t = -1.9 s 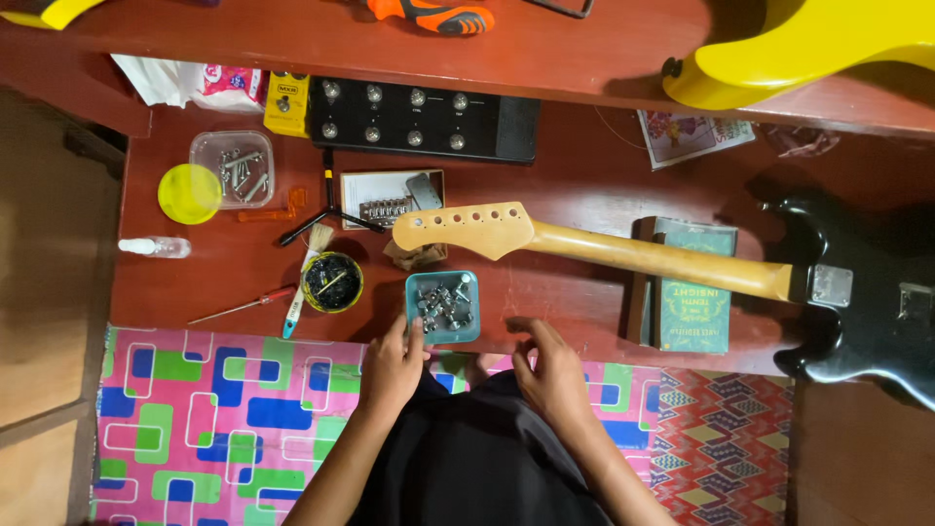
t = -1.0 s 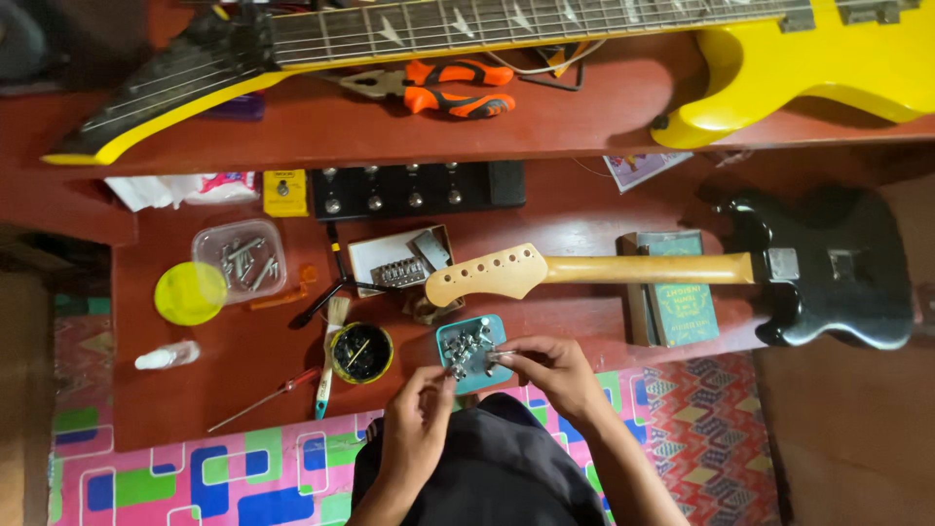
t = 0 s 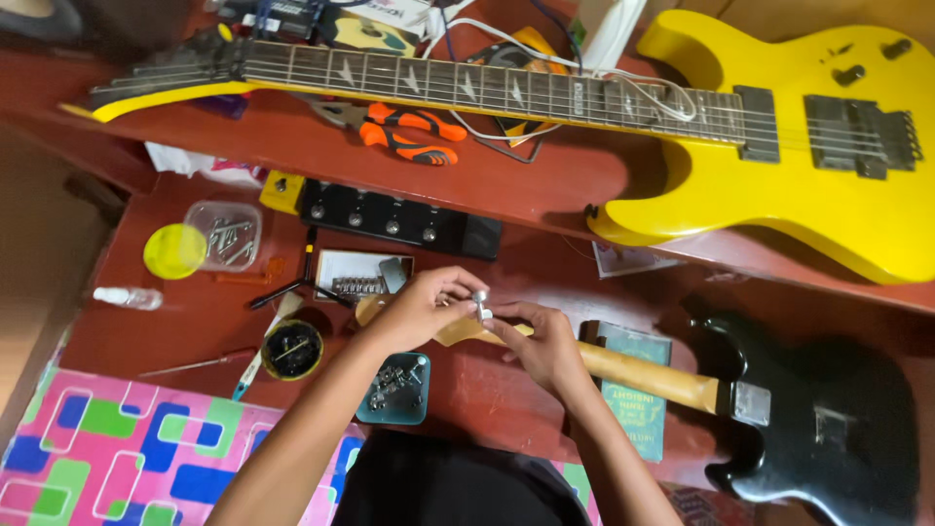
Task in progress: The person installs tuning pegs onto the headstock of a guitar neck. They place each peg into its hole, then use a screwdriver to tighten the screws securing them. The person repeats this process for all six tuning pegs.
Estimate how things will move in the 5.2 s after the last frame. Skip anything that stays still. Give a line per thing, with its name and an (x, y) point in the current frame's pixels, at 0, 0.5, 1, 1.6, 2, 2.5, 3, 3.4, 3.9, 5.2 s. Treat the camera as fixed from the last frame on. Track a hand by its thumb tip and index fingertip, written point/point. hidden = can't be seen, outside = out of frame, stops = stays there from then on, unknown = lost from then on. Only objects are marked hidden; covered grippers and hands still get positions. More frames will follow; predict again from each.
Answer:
chrome tuning peg: (482, 307) (469, 299) stops
left hand: (474, 304)/(486, 284) (472, 295)/(479, 280) (468, 296)/(470, 282) (460, 309)/(469, 290) (462, 308)/(468, 295) (463, 311)/(468, 280) (462, 314)/(464, 280) (463, 315)/(465, 281) (463, 311)/(468, 281) (466, 315)/(466, 272)
right hand: (485, 326)/(487, 311) (468, 310)/(471, 300) (478, 309)/(479, 300) (478, 317)/(477, 306) (484, 315)/(478, 308) (482, 315)/(479, 312) (483, 314)/(475, 303) (481, 314)/(478, 311) (512, 359)/(508, 345) (523, 364)/(519, 352)

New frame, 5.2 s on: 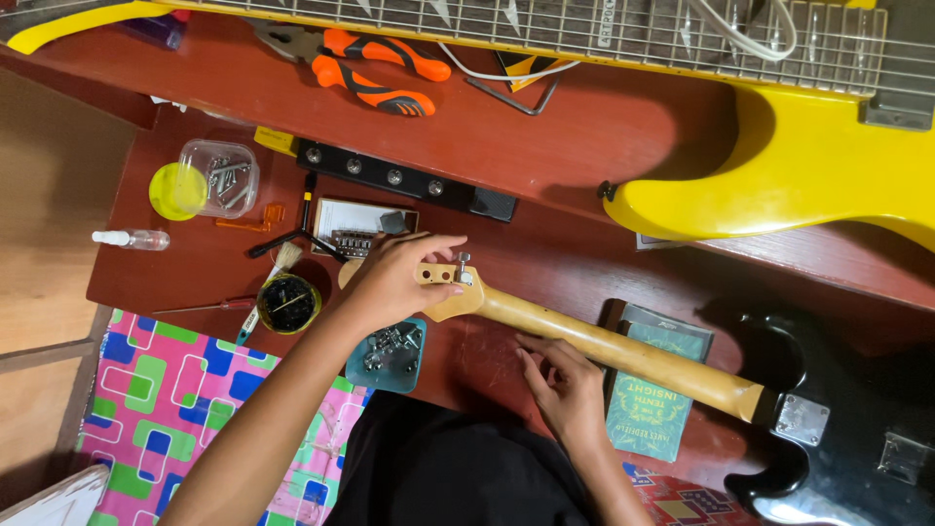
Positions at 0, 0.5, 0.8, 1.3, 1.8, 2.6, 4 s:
left hand: (459, 292)/(466, 241) (461, 286)/(465, 251) (459, 288)/(464, 252) (428, 282)/(432, 248) (339, 380)/(338, 357) (372, 372)/(382, 355) (464, 275)/(474, 241)
right hand: (520, 354)/(517, 339) (473, 293)/(475, 290) (470, 291)/(471, 287) (463, 342)/(463, 334) (416, 376)/(409, 360) (416, 363)/(409, 371) (478, 279)/(479, 274)

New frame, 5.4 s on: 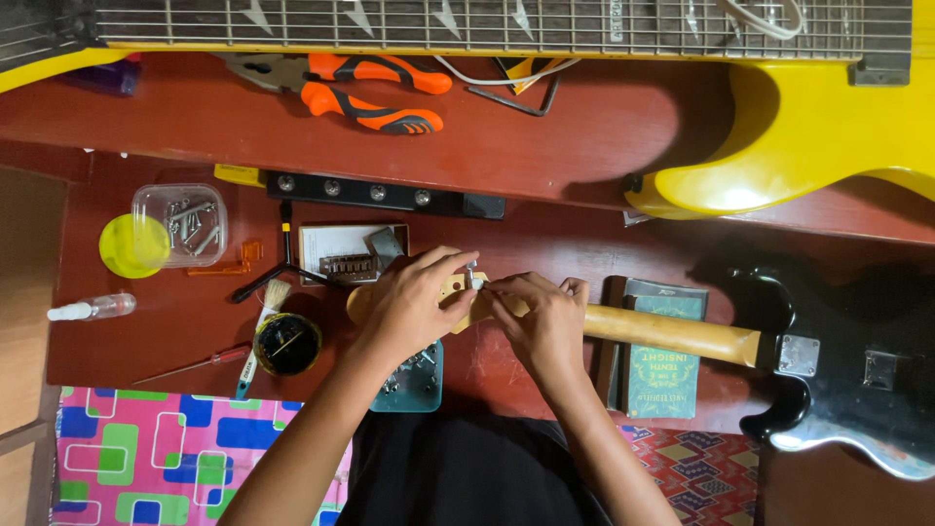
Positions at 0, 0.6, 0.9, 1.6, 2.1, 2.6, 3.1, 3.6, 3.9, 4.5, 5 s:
red-handled screwdriver: (193, 367) (193, 367) (193, 367) (193, 367) (193, 367) (193, 367) (193, 367) (193, 367) (193, 367) (182, 363) (472, 453)
left hand: (471, 294)/(476, 257) (469, 297)/(474, 260) (466, 297)/(473, 260) (466, 297)/(473, 260) (461, 299)/(467, 265) (461, 301)/(468, 264) (463, 301)/(469, 259) (238, 343)/(236, 338) (193, 371)/(199, 346) (152, 379)/(158, 373) (393, 475)/(407, 448)
right hand: (488, 297)/(490, 292) (485, 296)/(493, 293) (488, 297)/(492, 295) (489, 297)/(492, 294) (479, 297)/(487, 293) (482, 298)/(482, 289) (484, 300)/(489, 288) (419, 432)/(417, 422) (305, 439)/(311, 420) (220, 446)/(242, 432) (472, 468)/(441, 470)

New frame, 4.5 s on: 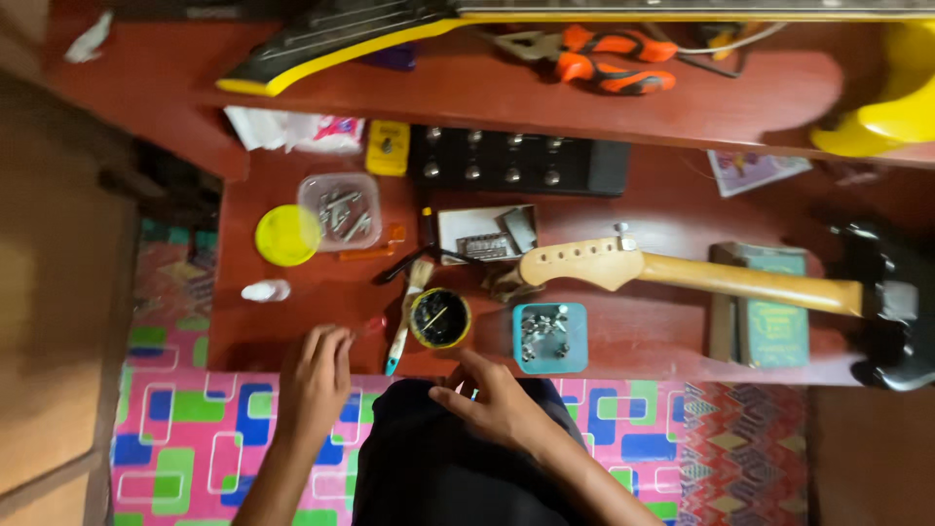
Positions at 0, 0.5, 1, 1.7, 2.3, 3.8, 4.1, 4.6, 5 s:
red-handled screwdriver: (345, 336) (688, 373) (743, 249) (725, 242) (727, 235) (729, 223) (743, 219) stops
left hand: (345, 342)/(348, 337) (667, 369)/(670, 349) (642, 248)/(646, 237) (640, 247)/(650, 241) (734, 239)/(740, 208) (790, 231)/(805, 204) (795, 225)/(814, 201) (787, 229)/(806, 201) (790, 234)/(803, 207)
right hand: (434, 391)/(443, 382) (715, 369)/(678, 378) (780, 236)/(751, 248) (753, 232)/(733, 238) (712, 236)/(716, 236) (710, 223)/(731, 222) (720, 235)/(732, 212) (715, 223)/(730, 221) (709, 233)/(737, 217)

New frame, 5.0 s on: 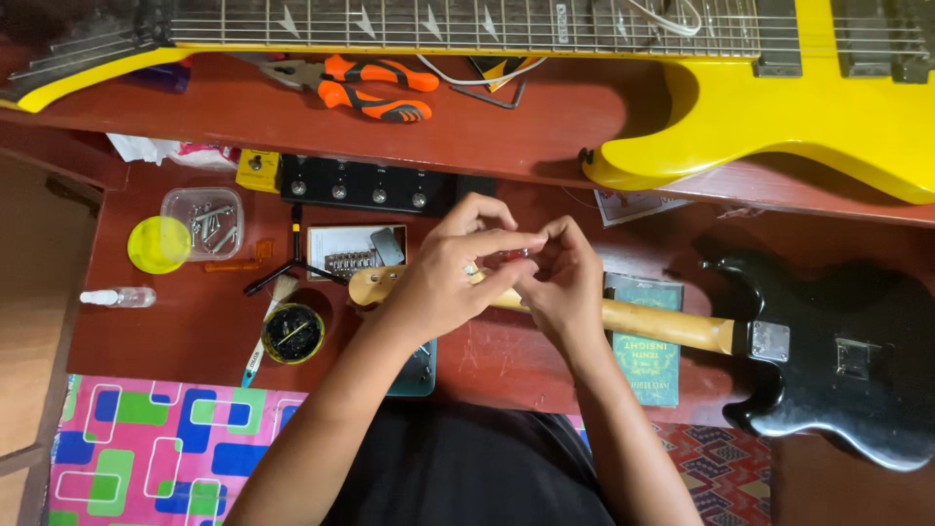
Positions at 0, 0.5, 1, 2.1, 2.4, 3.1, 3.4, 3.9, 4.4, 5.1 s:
red-handled screwdriver: (517, 254) (516, 252) (503, 262) (516, 275) (506, 277) (506, 255) (504, 246) (505, 249) (509, 243) (503, 256)
left hand: (529, 268)/(537, 241) (520, 253)/(542, 237) (528, 262)/(537, 235) (461, 277)/(469, 250) (464, 277)/(468, 247) (507, 265)/(506, 266) (499, 273)/(495, 258) (504, 277)/(499, 257) (512, 279)/(512, 258) (498, 286)/(494, 261)
right hand: (512, 263)/(536, 248) (511, 262)/(554, 244) (499, 259)/(502, 259) (521, 277)/(551, 284) (503, 275)/(555, 312) (525, 260)/(528, 256) (503, 252)/(540, 253) (502, 258)/(529, 252) (507, 255)/(529, 241) (506, 266)/(508, 251)

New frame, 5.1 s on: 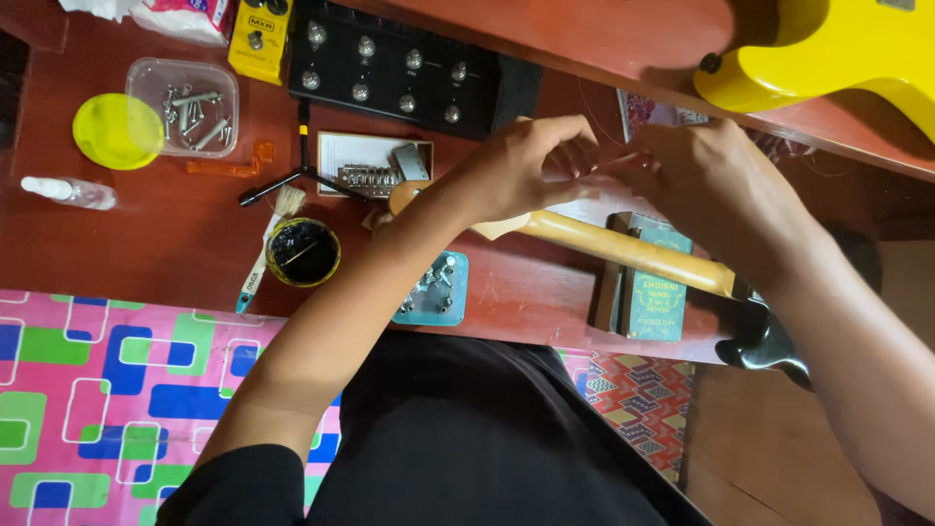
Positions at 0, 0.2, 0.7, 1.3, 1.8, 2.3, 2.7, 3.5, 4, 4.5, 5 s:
red-handled screwdriver: (608, 165) (588, 170) (599, 172) (582, 183) (577, 194) (610, 185) (599, 183) (599, 176) (597, 166) (573, 193) (581, 190)
left hand: (596, 198)/(598, 169) (604, 200)/(592, 176) (596, 194)/(594, 185) (514, 200)/(522, 173) (528, 147)/(541, 154) (622, 191)/(627, 175) (613, 186)/(627, 176) (623, 195)/(633, 161) (612, 179)/(611, 113) (499, 179)/(517, 173) (546, 198)/(542, 207)
right hand: (612, 176)/(610, 160) (592, 171)/(644, 203) (608, 186)/(608, 176) (613, 181)/(617, 170) (599, 204)/(594, 190) (619, 191)/(624, 200) (595, 188)/(597, 183) (592, 179)/(609, 191) (601, 189)/(629, 182) (593, 189)/(627, 179) (590, 175)/(630, 130)

